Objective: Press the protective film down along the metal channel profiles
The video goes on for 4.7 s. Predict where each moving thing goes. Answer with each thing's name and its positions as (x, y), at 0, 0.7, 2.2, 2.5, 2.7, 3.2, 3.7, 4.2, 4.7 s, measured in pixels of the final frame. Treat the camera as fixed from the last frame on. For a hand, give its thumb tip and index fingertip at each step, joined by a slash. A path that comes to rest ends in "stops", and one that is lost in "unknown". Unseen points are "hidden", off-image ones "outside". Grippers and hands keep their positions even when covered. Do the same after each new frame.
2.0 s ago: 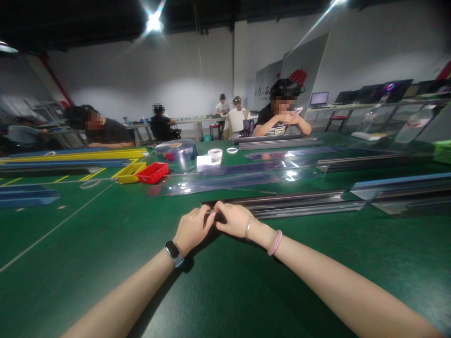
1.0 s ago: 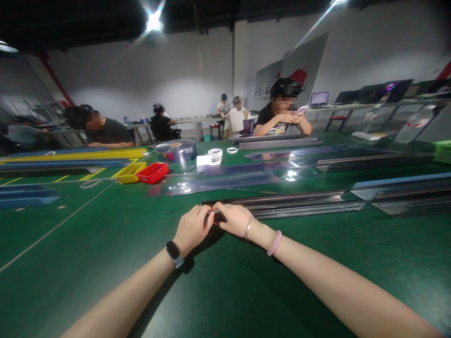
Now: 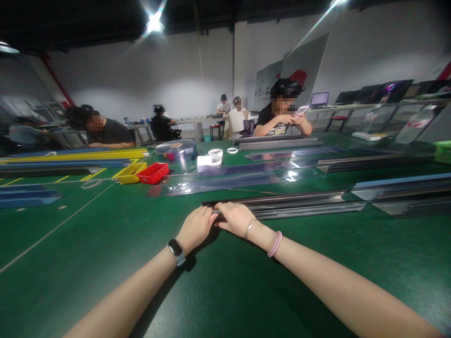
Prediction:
right hand: (217, 224)/(218, 209) (216, 223)/(225, 216) (217, 223)/(224, 216) (216, 224)/(225, 217) (215, 224)/(224, 217) (215, 224)/(225, 217) (216, 224)/(225, 216) (216, 225)/(223, 218) (215, 225)/(225, 215)

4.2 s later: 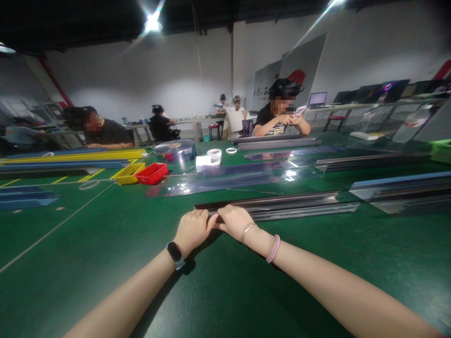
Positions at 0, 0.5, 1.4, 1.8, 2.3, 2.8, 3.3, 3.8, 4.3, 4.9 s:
right hand: (214, 225)/(221, 219) (214, 225)/(223, 215) (213, 223)/(220, 219) (215, 224)/(220, 220) (215, 224)/(220, 219) (213, 223)/(219, 219) (214, 223)/(219, 216) (214, 223)/(218, 214) (215, 224)/(217, 212) (215, 225)/(215, 211)

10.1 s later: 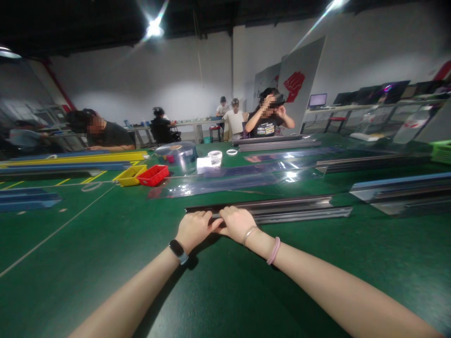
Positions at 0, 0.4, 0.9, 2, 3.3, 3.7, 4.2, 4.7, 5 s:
right hand: (216, 227)/(224, 219) (219, 225)/(224, 220) (219, 225)/(225, 221) (221, 224)/(225, 220) stops

